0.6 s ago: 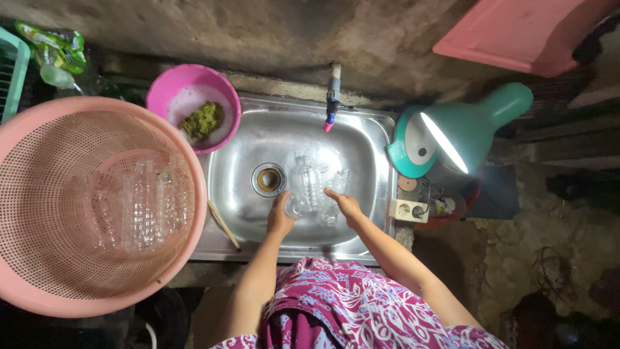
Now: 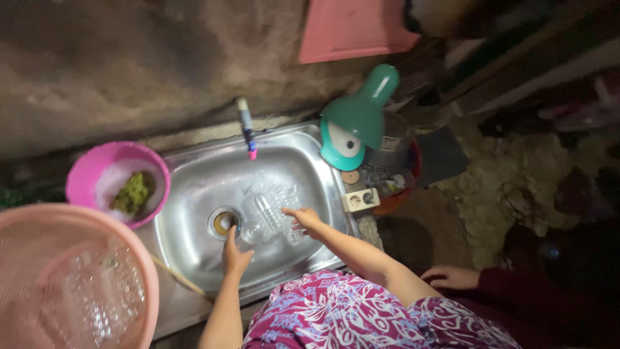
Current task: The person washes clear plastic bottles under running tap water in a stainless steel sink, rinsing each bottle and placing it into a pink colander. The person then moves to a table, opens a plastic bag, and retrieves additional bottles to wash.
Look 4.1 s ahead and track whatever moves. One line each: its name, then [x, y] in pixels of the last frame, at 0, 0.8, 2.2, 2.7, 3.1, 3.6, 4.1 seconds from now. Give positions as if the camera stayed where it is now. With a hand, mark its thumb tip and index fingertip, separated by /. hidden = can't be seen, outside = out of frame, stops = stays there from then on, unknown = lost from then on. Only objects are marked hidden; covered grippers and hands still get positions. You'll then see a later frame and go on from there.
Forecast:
clear plastic bottle: [265, 217] [265, 217] [280, 251] [286, 258] [287, 259] [287, 257] [291, 251]
left hand: [253, 251]/[233, 224] [277, 256]/[273, 221] [286, 246]/[269, 238] [286, 249]/[279, 248] [285, 246]/[281, 247] [284, 247]/[281, 248] [284, 248]/[272, 246]
right hand: [284, 211]/[291, 216] [281, 229]/[284, 230] [290, 262]/[288, 238] [292, 268]/[293, 242] [292, 266]/[294, 239] [292, 265]/[297, 240] [294, 255]/[304, 237]

